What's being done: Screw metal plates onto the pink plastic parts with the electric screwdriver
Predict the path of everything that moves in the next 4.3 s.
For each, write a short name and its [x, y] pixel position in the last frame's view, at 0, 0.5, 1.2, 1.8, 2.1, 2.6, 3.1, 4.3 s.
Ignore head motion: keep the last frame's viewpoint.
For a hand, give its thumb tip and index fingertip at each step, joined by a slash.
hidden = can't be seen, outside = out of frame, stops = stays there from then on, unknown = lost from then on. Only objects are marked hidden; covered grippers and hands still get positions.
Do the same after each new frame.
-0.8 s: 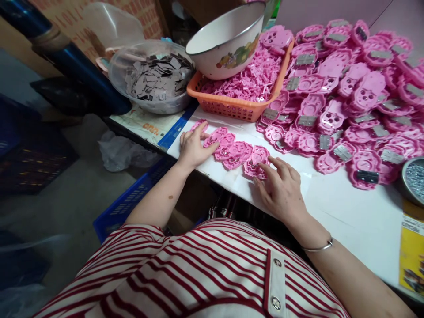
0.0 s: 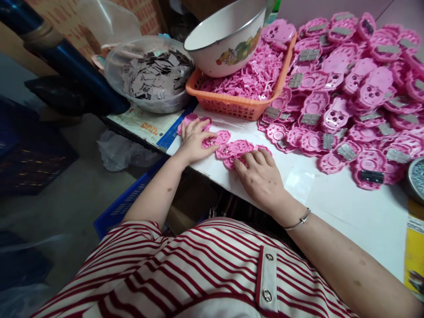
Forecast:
pink plastic shell: [202, 125] [194, 130] stops
pink plastic shell: [217, 139] [214, 128] [203, 136] stops
pink plastic shell: [229, 149] [227, 142] [226, 136] [220, 143] stops
pink plastic shell: [261, 153] [261, 153] [260, 161] [265, 165] [286, 178] [284, 177] [275, 169] [258, 170]
pink plastic shell: hidden hidden hidden hidden hidden hidden [291, 184] [279, 171]
left hand: [218, 148]/[215, 137] [233, 154]/[236, 130] [238, 165]/[232, 140] [268, 178]/[261, 149] [282, 188]/[283, 162] [288, 189]/[292, 163] [277, 180]/[275, 145] [197, 119]/[195, 124]
right hand: [240, 167]/[236, 164] [240, 168]/[237, 161] [249, 177]/[258, 155] [260, 179]/[275, 154] [275, 191]/[300, 167] [279, 193]/[298, 168] [277, 191]/[305, 173] [270, 182]/[293, 162]

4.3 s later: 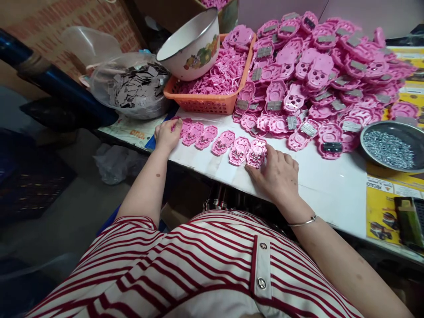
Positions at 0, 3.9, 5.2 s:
pink plastic shell: [176, 125] [171, 139] [171, 139]
pink plastic shell: hidden outside [306, 183]
left hand: [179, 118]/[180, 124] [295, 211]/[294, 192] [311, 202]/[307, 160]
right hand: [249, 164]/[267, 144] outside/[401, 312] [320, 185]/[318, 183]

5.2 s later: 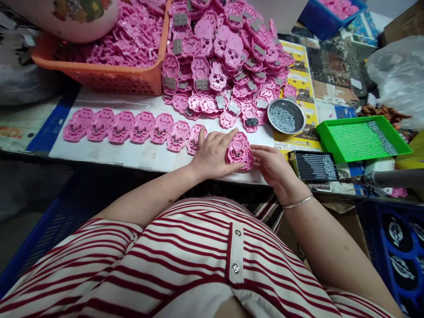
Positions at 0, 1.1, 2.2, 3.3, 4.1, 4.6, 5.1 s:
pink plastic shell: [238, 149] [232, 146] [212, 158] [216, 147] [215, 146] [214, 146] [215, 140]
pink plastic shell: hidden [240, 155] [234, 149] stops
pink plastic shell: hidden [247, 153] [236, 154] [247, 150] [249, 155] [249, 151] [249, 151]
left hand: [242, 164]/[236, 129] [234, 162]/[226, 121] [213, 172]/[216, 139] [220, 161]/[218, 132] [231, 161]/[243, 132] [213, 163]/[223, 130] [228, 122]/[230, 112]
right hand: [247, 148]/[246, 148] [251, 157]/[254, 145] [244, 152]/[243, 154] [237, 158]/[240, 152] [240, 168]/[252, 143] [249, 174]/[271, 146] [246, 175]/[270, 145]

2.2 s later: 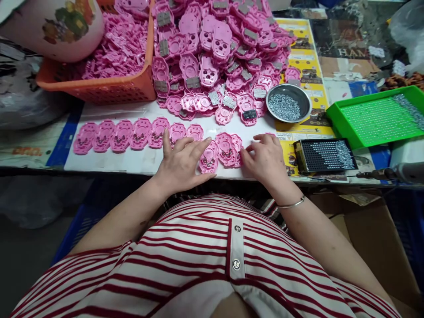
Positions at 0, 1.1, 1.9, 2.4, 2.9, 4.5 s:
pink plastic shell: [85, 138] [85, 138] [85, 138] [85, 138] [85, 138] [87, 122]
pink plastic shell: [208, 157] [213, 145] [212, 145] [211, 145] [211, 133] [211, 133]
pink plastic shell: [226, 148] [226, 148] [229, 146] [232, 137] stops
pink plastic shell: [236, 150] [247, 145] [249, 150] [251, 139] stops
pink plastic shell: hidden [270, 142] [269, 144] [269, 149] [267, 148] [267, 128]
left hand: [213, 171]/[212, 137] [219, 159]/[215, 130] [231, 158]/[241, 127] [213, 162]/[220, 126] [224, 117]/[227, 107] [85, 114]/[102, 117]
right hand: [244, 148]/[245, 150] [237, 154]/[241, 147] [242, 164]/[252, 137] [252, 170]/[274, 138] [249, 171]/[273, 137] [236, 157]/[248, 123]

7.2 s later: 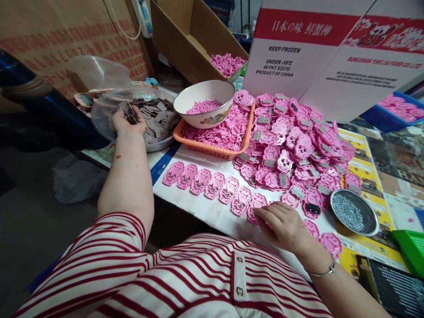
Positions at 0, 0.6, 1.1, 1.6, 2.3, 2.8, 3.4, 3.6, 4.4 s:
bunch of metal plates: [134, 113] [133, 117] [206, 195] [206, 194] [200, 195] [174, 199] [152, 196] [152, 194] [170, 197]
small gray metal plate: hidden hidden hidden hidden [210, 177] [184, 167] [169, 168] [169, 169] [164, 173]
right hand: [258, 215]/[254, 212] [243, 215]/[238, 212] [206, 186]/[212, 186] [209, 187]/[214, 190] [212, 177]/[217, 181] [183, 166]/[192, 168] [171, 167]/[174, 167] [170, 168]/[174, 167] [168, 176]/[174, 179]

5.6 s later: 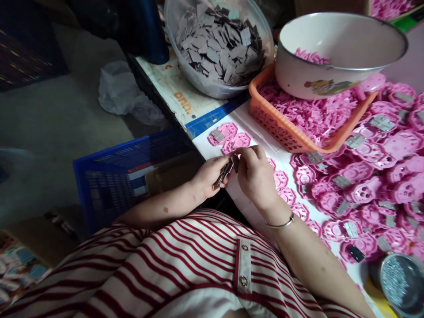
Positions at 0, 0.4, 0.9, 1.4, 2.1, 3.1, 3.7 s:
bunch of metal plates: [226, 171] [224, 176] [210, 167] [218, 172] [228, 180] [222, 173] [229, 181]
small gray metal plate: hidden [235, 163] [235, 144] [231, 148] stops
left hand: [235, 151]/[231, 167] [239, 156]/[231, 164] [216, 139]/[221, 146] [228, 143]/[231, 150] [246, 160]/[243, 160] [235, 148]/[235, 156] [245, 157]/[241, 168]
right hand: [239, 158]/[232, 152] [238, 157]/[235, 149] [241, 142]/[242, 151] [224, 160]/[225, 164] [251, 164]/[252, 157] [249, 157]/[251, 162] [248, 163]/[245, 174]

